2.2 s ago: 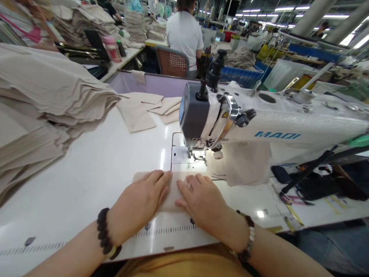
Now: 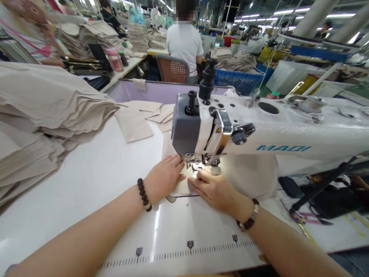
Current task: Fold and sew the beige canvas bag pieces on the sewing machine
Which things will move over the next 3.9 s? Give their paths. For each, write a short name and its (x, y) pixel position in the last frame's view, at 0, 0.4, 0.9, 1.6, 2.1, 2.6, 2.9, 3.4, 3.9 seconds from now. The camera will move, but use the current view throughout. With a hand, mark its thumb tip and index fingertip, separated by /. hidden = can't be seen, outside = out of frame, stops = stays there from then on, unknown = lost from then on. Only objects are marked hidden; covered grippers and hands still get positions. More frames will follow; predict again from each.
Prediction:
folded beige canvas piece: (175, 160) (175, 158) (175, 157) (176, 161) (177, 160) (176, 161) (176, 160) (174, 158) (171, 149)
left hand: (185, 174)/(184, 170) (185, 172)/(184, 169) (184, 171)/(185, 167) (189, 186)/(185, 189) (190, 185)/(186, 192) (191, 188)/(187, 193) (189, 189)/(187, 193) (186, 182)/(186, 185) (184, 171)/(181, 178)
right hand: (194, 187)/(190, 182) (193, 186)/(189, 181) (193, 183)/(189, 180) (199, 197)/(197, 196) (191, 207)/(189, 193) (194, 205)/(191, 194) (192, 203)/(191, 189) (191, 192)/(192, 184) (192, 184)/(191, 174)

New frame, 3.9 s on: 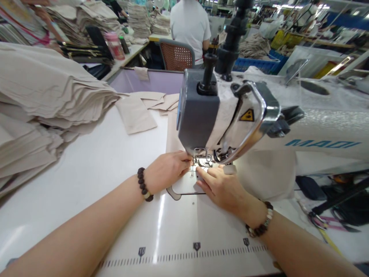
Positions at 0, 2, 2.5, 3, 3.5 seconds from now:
folded beige canvas piece: (175, 142) (156, 163) (155, 149) (153, 150) (146, 204)
left hand: (190, 166)/(187, 173) (188, 176)/(195, 176) (188, 160)/(194, 162) (182, 159)/(186, 154) (151, 239)/(180, 224)
right hand: (198, 181)/(197, 169) (197, 186)/(198, 175) (197, 184)/(197, 169) (199, 179)/(197, 171) (209, 194)/(213, 196)

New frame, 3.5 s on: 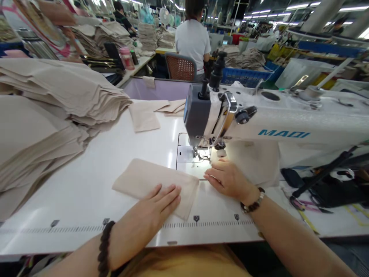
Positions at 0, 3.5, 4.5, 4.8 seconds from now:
folded beige canvas piece: (156, 185) (179, 161) (183, 150) (183, 150)
left hand: (159, 210)/(182, 202) (181, 178)/(185, 164) (192, 168)/(190, 159) (191, 167)/(190, 157)
right hand: (206, 176)/(209, 180) (210, 195)/(205, 194) (198, 173)/(197, 168) (198, 173)/(196, 167)

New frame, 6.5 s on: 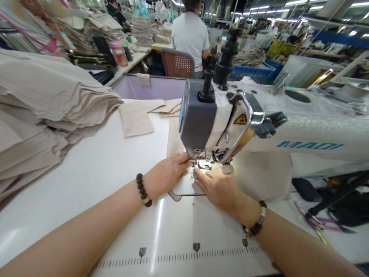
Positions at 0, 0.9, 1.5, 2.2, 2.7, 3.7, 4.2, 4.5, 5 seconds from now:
folded beige canvas piece: (176, 145) (153, 190) (155, 179) (157, 156) (157, 154) (156, 130) stops
left hand: (191, 170)/(195, 167) (189, 203)/(192, 201) unknown
right hand: (198, 180)/(196, 171) (200, 201)/(197, 193) (196, 200)/(195, 190) (196, 182)/(194, 173) (198, 183)/(194, 172) unknown

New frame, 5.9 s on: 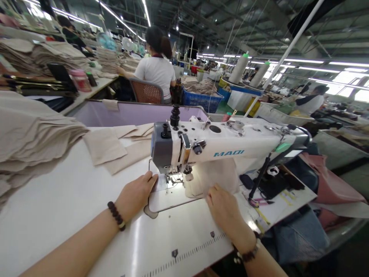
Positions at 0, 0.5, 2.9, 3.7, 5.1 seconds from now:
rounded beige canvas piece: (216, 177) (220, 177) (135, 234) (137, 236) (133, 242)
left hand: (148, 183)/(157, 179) (149, 183)/(156, 182) (97, 270)/outside (89, 265)/(107, 249) (87, 268)/(100, 253)
right hand: (211, 195)/(210, 200) (216, 191)/(214, 198) (182, 221)/(181, 235) (178, 228)/(170, 220) (176, 222)/(170, 210)

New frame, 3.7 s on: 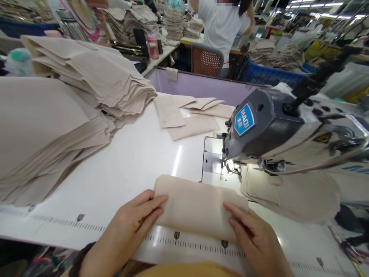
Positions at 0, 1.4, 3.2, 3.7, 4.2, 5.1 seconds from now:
rounded beige canvas piece: (197, 208) (193, 210) (191, 209) (190, 209) (194, 207) (196, 205)
right hand: (232, 220)/(222, 206) (229, 211)/(221, 195) (238, 205)/(224, 193) (237, 203)/(227, 191) (235, 202)/(227, 188) (204, 222)/(200, 196)

